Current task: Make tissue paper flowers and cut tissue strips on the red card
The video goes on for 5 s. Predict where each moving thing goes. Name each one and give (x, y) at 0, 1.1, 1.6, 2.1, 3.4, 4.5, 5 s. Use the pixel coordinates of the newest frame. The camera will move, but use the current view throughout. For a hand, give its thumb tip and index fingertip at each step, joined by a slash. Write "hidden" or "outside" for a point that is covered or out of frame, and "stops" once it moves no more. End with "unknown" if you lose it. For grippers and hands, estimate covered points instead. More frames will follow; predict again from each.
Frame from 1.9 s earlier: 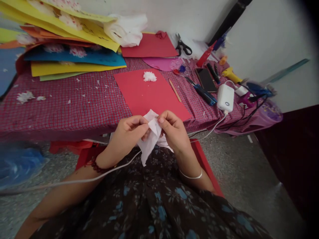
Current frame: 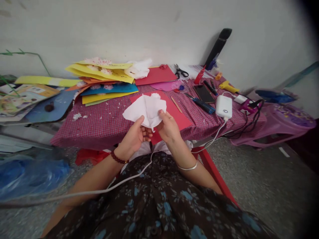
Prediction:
white tissue sheet: (145, 110) (116, 115) (83, 132) (78, 122) (135, 132) (156, 134) (150, 144)
left hand: (147, 115)/(151, 125) (101, 115)/(96, 112) (75, 128)/(72, 127) (82, 109)/(84, 114) (119, 125)/(118, 120) (153, 133)/(157, 135) (156, 137)/(151, 142)
right hand: (158, 109)/(156, 110) (145, 94)/(144, 95) (134, 95)/(137, 96) (117, 118)/(110, 96) (153, 119)/(149, 121) (156, 131)/(153, 133) (155, 129)/(151, 130)

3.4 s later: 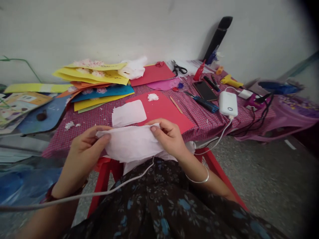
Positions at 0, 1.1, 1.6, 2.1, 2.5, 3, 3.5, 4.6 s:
white tissue sheet: (131, 143) (155, 143) (149, 154) (149, 145) (151, 145) (151, 151) (154, 153) (153, 157)
left hand: (112, 136)/(111, 129) (151, 142)/(156, 144) (155, 146)/(151, 151) (148, 133)/(141, 147) (150, 135)/(144, 148) (151, 136)/(145, 130) (157, 144)/(154, 141) (152, 143)/(150, 145)
right hand: (149, 128)/(145, 129) (155, 138)/(152, 141) (154, 136)/(149, 138) (156, 137)/(157, 137) (152, 139)/(155, 141) (153, 135)/(153, 137) (153, 135)/(153, 135) (152, 139)/(151, 136)

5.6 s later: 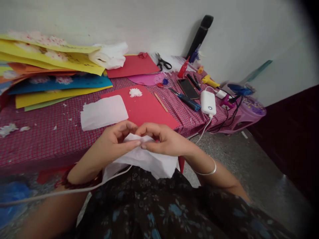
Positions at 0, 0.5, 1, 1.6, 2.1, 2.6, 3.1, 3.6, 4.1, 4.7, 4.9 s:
white tissue sheet: (144, 155) (135, 140) (135, 141) (122, 147) (116, 159) (135, 159) (136, 163) (138, 164) (135, 167) (139, 158) (138, 159)
thin wooden stick tool: (161, 102) (158, 99) (166, 94) (139, 150) (134, 144) (148, 146) (149, 147) (151, 150) (146, 151) (152, 147) (151, 146)
left hand: (142, 143)/(139, 135) (134, 131)/(134, 131) (129, 135)/(129, 136) (101, 139)/(103, 138) (116, 159)/(112, 133) (133, 147)/(134, 151) (136, 147)/(134, 153) (134, 148)/(134, 153) (131, 148)/(132, 152) (135, 145)/(140, 146) (135, 144)/(138, 147)
right hand: (138, 152)/(136, 144) (157, 97)/(161, 99) (163, 89)/(162, 88) (134, 147)/(132, 151) (128, 150)/(129, 155) (136, 147)/(138, 149) (133, 148)/(140, 143) (139, 148)/(141, 148) (135, 153)/(137, 153) (134, 152)/(142, 145) (140, 148)/(141, 144)

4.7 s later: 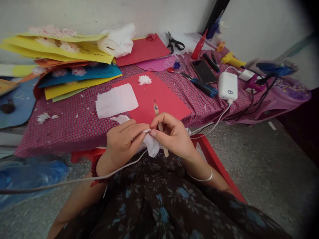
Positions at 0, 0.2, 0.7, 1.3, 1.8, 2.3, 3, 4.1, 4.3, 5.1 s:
white tissue sheet: (150, 141) (149, 142) (148, 150) (150, 151) (149, 149) (150, 148) (151, 147) (151, 147) (150, 143) (146, 131)
thin wooden stick tool: (161, 130) (161, 130) (160, 134) (202, 104) (192, 117) (191, 116) (184, 115) (187, 115) (183, 114) (179, 111)
left hand: (145, 129)/(150, 130) (145, 128)/(148, 131) (146, 132)/(144, 133) (148, 132)/(149, 137) (146, 132)/(149, 136) (146, 132)/(150, 136) (146, 132)/(146, 135) (146, 131)/(145, 134) (147, 130)/(147, 134) (144, 126)/(141, 119)
right hand: (145, 135)/(152, 129) (151, 132)/(151, 129) (151, 129)/(151, 129) (184, 111)/(173, 113) (171, 123)/(161, 125) (170, 122)/(161, 126) (161, 126)/(154, 129) (165, 122)/(157, 123) (166, 119)/(157, 125) (169, 112)/(160, 118)

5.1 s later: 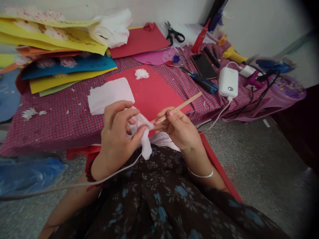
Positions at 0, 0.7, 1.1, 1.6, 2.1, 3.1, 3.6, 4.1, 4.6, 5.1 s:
white tissue sheet: (142, 129) (137, 119) (137, 120) (140, 125) (140, 127) (137, 125) (138, 130) (142, 131) (142, 138) (135, 137)
thin wooden stick tool: (178, 108) (191, 119) (193, 119) (173, 109) (173, 109) (168, 93) stops
left hand: (140, 124)/(137, 117) (152, 128)/(150, 136) (150, 130)/(155, 135) (146, 130)/(149, 138) (142, 128)/(142, 138) (146, 130)/(145, 137) (142, 128)/(139, 136) (140, 132)/(139, 131) (139, 130)/(144, 132) (134, 122)/(133, 124)
right hand: (167, 109)/(158, 116) (160, 121)/(148, 124) (162, 123)/(150, 126) (162, 109)/(155, 115) (159, 110)/(153, 117) (139, 139)/(149, 133) (138, 130)/(148, 130) (139, 125)/(148, 126) (136, 123)/(143, 123) (146, 129)/(132, 125)

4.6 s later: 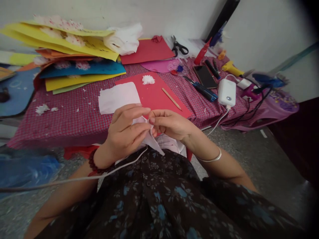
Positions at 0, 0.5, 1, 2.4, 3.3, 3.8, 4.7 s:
white tissue sheet: (150, 136) (143, 135) (139, 135) (156, 133) (160, 121) (160, 120) (158, 134)
left hand: (147, 129)/(152, 132) (142, 122)/(142, 123) (134, 116)/(129, 114) (157, 112)/(152, 120) (168, 130)/(163, 137) (163, 122)/(158, 138) (160, 127)/(157, 126)
right hand: (147, 122)/(151, 123) (153, 129)/(142, 124) (148, 120)/(152, 120) (157, 135)/(161, 137) (164, 123)/(167, 132) (163, 129)/(166, 132) (165, 117)/(166, 125)

